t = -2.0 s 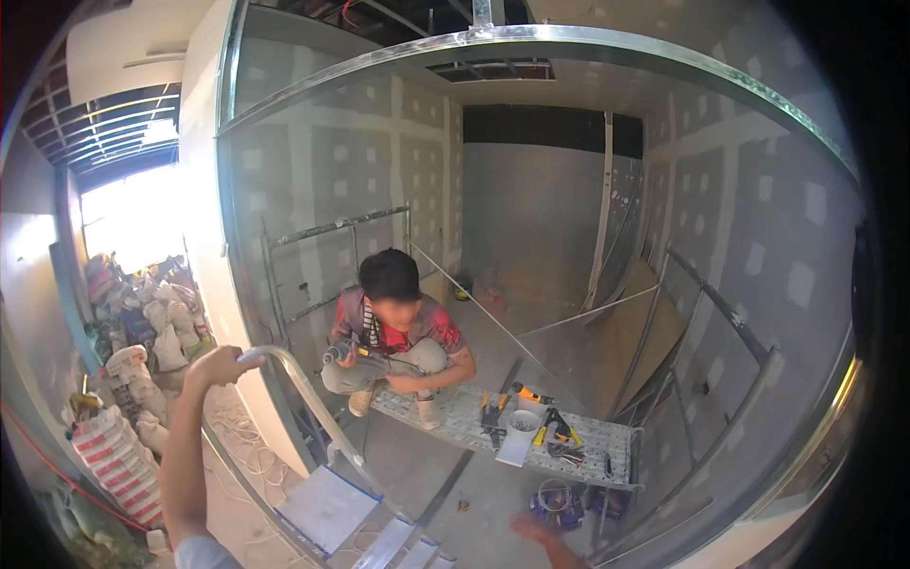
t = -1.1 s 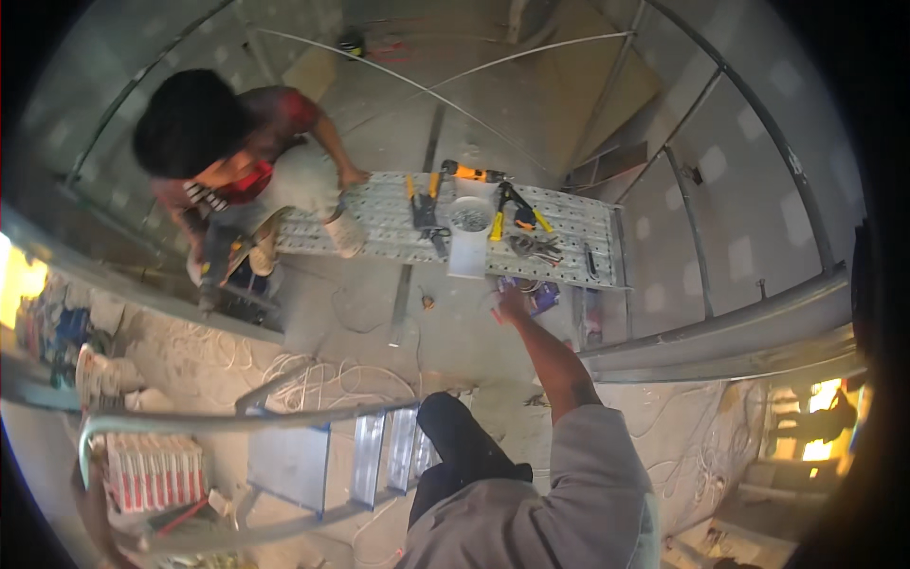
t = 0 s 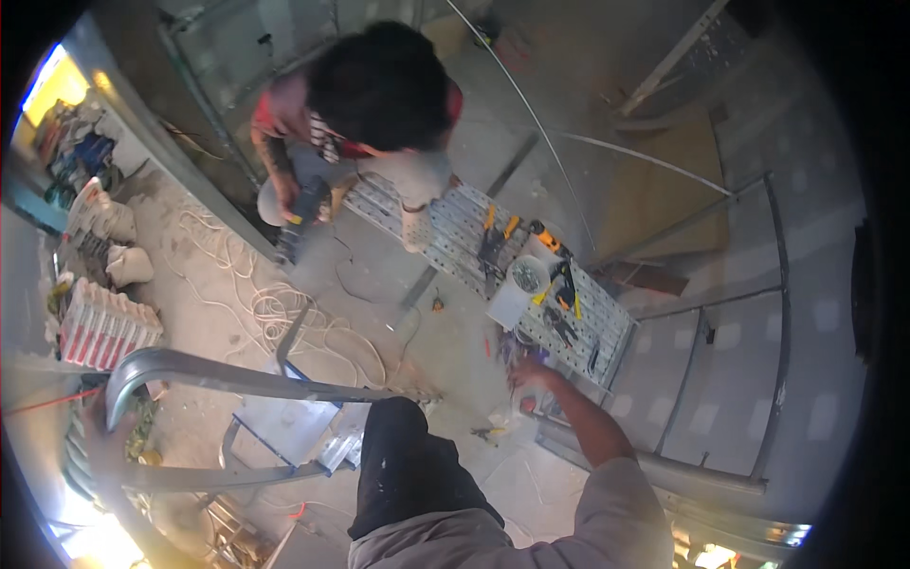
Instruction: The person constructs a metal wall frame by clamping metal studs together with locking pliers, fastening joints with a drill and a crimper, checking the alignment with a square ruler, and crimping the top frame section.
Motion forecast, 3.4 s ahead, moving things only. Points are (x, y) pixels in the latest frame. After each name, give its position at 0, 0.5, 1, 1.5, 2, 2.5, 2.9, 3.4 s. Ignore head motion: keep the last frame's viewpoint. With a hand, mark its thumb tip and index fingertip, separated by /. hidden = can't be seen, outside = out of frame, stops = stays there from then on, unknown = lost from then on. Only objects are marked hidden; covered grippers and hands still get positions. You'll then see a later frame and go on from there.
silver locking C-clamp pliers: (515, 378) (413, 428) (471, 525) hidden hidden hidden hidden hidden
left hand: (126, 419)/(100, 390) (159, 413)/(138, 398) (170, 397)/(150, 371) unknown
right hand: (512, 376)/(507, 378) (427, 425)/(421, 431) (484, 520)/(477, 513) unknown

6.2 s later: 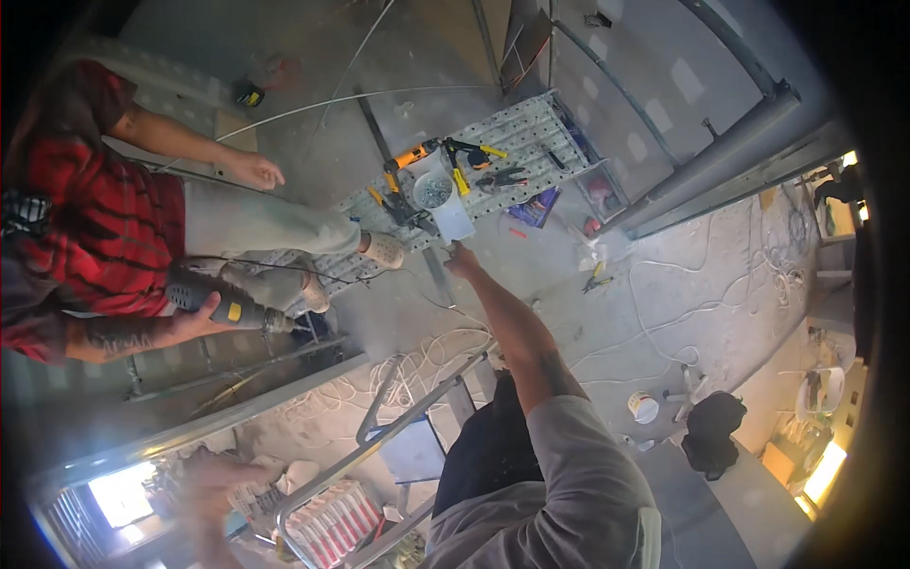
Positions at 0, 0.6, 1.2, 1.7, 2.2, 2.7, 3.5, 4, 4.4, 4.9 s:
silver locking C-clamp pliers: (492, 182) (492, 182) (492, 182) (492, 182) (480, 183) (319, 268) (111, 155) (149, 166) stops
black-handled snips: (505, 175) (505, 175) (497, 175) (513, 159) (522, 170) stops
left hand: (196, 534)/(212, 456) (276, 521)/(266, 522) (276, 549)/(259, 548) (262, 559)/(248, 555) (271, 550)/(269, 542) (287, 508)/(281, 514) (305, 484)/(301, 492) (305, 487)/(300, 495) (314, 491)/(309, 496) (327, 481)/(316, 489)
right hand: (445, 263)/(455, 237) (536, 271)/(541, 250) (506, 180)/(504, 165) (526, 167)/(527, 157) (486, 185)/(488, 172) (366, 212)/(346, 219) (121, 169)/(136, 139) (234, 377)/(240, 363) (263, 422)/(283, 416) (305, 453)/(319, 436)

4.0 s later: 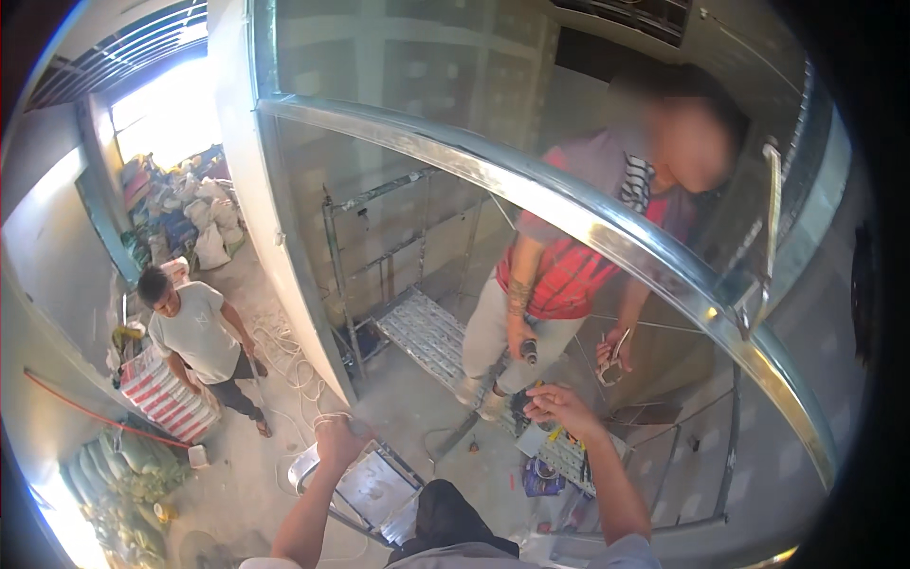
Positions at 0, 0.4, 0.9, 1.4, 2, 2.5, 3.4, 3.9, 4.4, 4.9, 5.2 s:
gray corded drill with yellow labels: (526, 346) (526, 346) hidden hidden (518, 369) (597, 490) outside outside (709, 568) outside (614, 506)
left hand: (375, 435)/(344, 426) (376, 443)/(347, 434) (371, 447)/(345, 435) (370, 446)/(350, 428) (376, 432)/(355, 419) (423, 304)/(478, 285) (685, 304)/(702, 293) (712, 315)/(707, 282) (713, 312)/(707, 273) (641, 310)/(653, 298) (600, 365)/(602, 345)
right hand: (538, 399)/(530, 394) (502, 418)/(494, 424) (526, 455)/(521, 455) (567, 485)/(571, 464) (529, 408)/(527, 385) (584, 539)/(612, 515) unknown

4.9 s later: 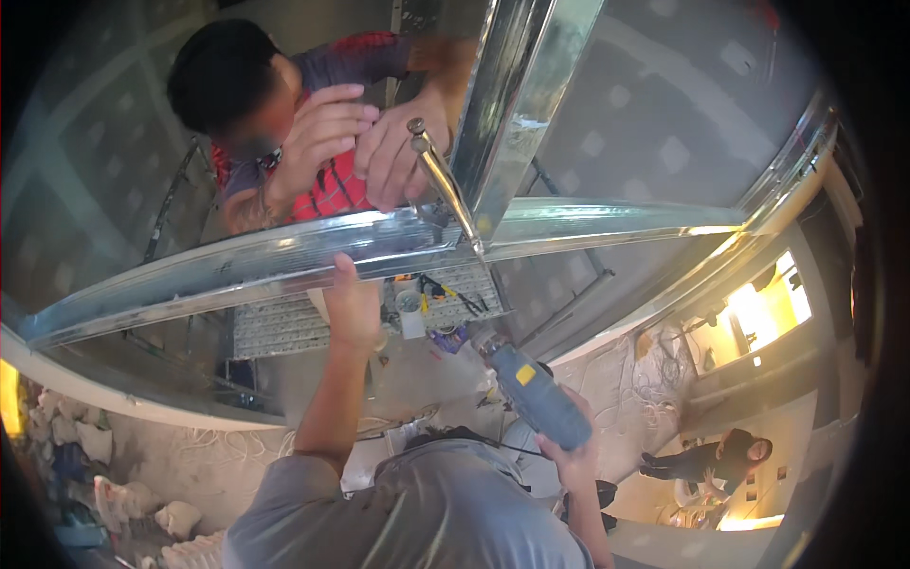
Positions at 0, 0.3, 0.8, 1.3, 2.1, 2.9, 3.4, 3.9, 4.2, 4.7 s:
gray corded drill with yellow labels: (537, 394) (484, 346) (449, 339) (503, 364) (543, 408) (530, 403) (517, 404) (520, 402) (521, 400) (513, 391)
left hand: (334, 259)/(347, 225) (360, 288)/(353, 268) (435, 313)/(448, 314) (295, 336)/(317, 245) (327, 244)/(323, 206) (332, 245)/(324, 208) (335, 244)/(328, 207) (330, 242)/(326, 206) (329, 235)/(331, 200) (329, 244)/(324, 211)
right hand: (535, 439)/(564, 390) (495, 379)/(503, 359) (451, 372)/(467, 336) (501, 404)/(530, 370) (530, 464)/(590, 423) (522, 464)/(573, 419) (513, 469)/(556, 416) (521, 468)/(555, 414) (528, 471)/(563, 412) (520, 459)/(549, 396)

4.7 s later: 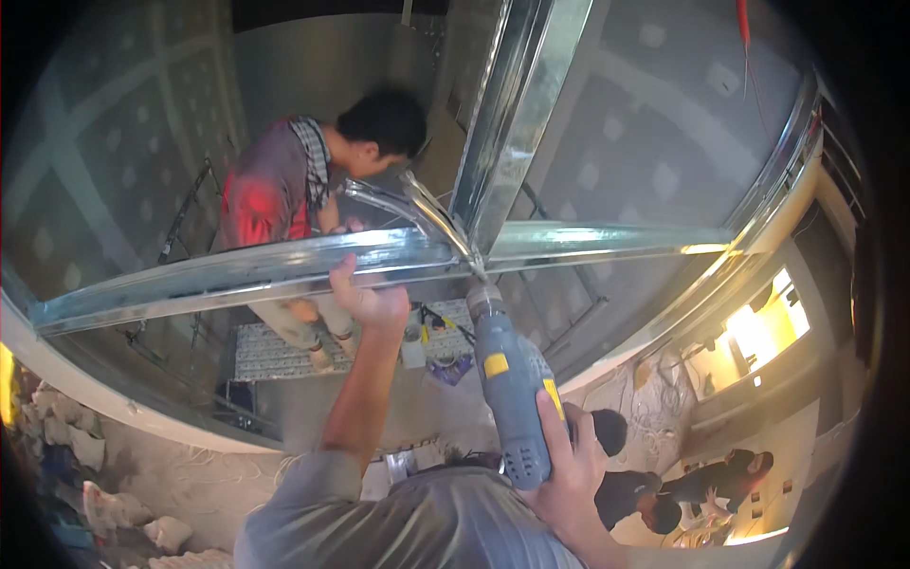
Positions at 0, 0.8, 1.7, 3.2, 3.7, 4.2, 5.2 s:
gray corded drill with yellow labels: (512, 391) (534, 383) (493, 376) (448, 312) (440, 281) (413, 184) (413, 184)
hand riveter with orange-yellow grips: hidden (405, 308) (405, 308) (388, 358) (450, 360) (501, 340) (497, 334)
left hand: (345, 256)/(341, 227) (332, 255)/(335, 223) (288, 275)/(287, 241) (362, 383)/(369, 363) (480, 386)/(463, 359) (530, 350)/(505, 338) (488, 332)/(508, 331)
right hand: (519, 458)/(546, 394) (533, 436)/(546, 397) (494, 396)/(478, 396) (454, 310)/(437, 312) (428, 425)/(418, 409) (481, 373)/(483, 369) (495, 370)/(501, 356)

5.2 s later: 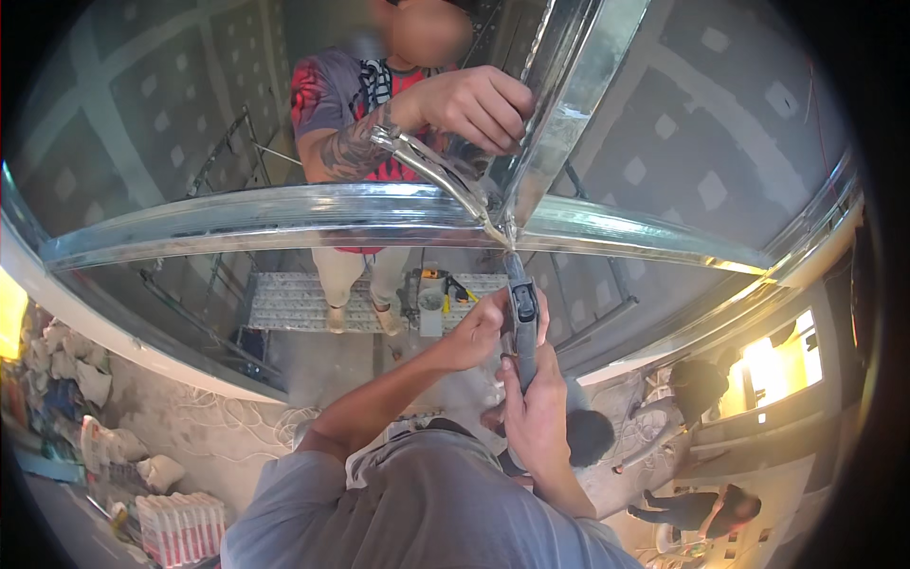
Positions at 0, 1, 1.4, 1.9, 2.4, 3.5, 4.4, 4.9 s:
hand riveter with orange-yellow grips: (523, 327) (517, 318) (519, 335) (505, 318) (515, 323) (521, 341) (513, 338) (500, 318)
left hand: (514, 323)/(533, 326) (493, 292)/(541, 300) (501, 291)/(528, 308) (487, 283)/(533, 302) (496, 289)/(536, 305) (504, 290)/(534, 305) (496, 283)/(529, 308) (483, 284)/(528, 300)
right hand: (512, 365)/(521, 351) (472, 368)/(479, 362) (503, 436)/(521, 386) (475, 369)/(487, 356) (478, 363)/(488, 354) (486, 431)/(515, 369) (480, 422)/(498, 376) (466, 382)/(485, 344)

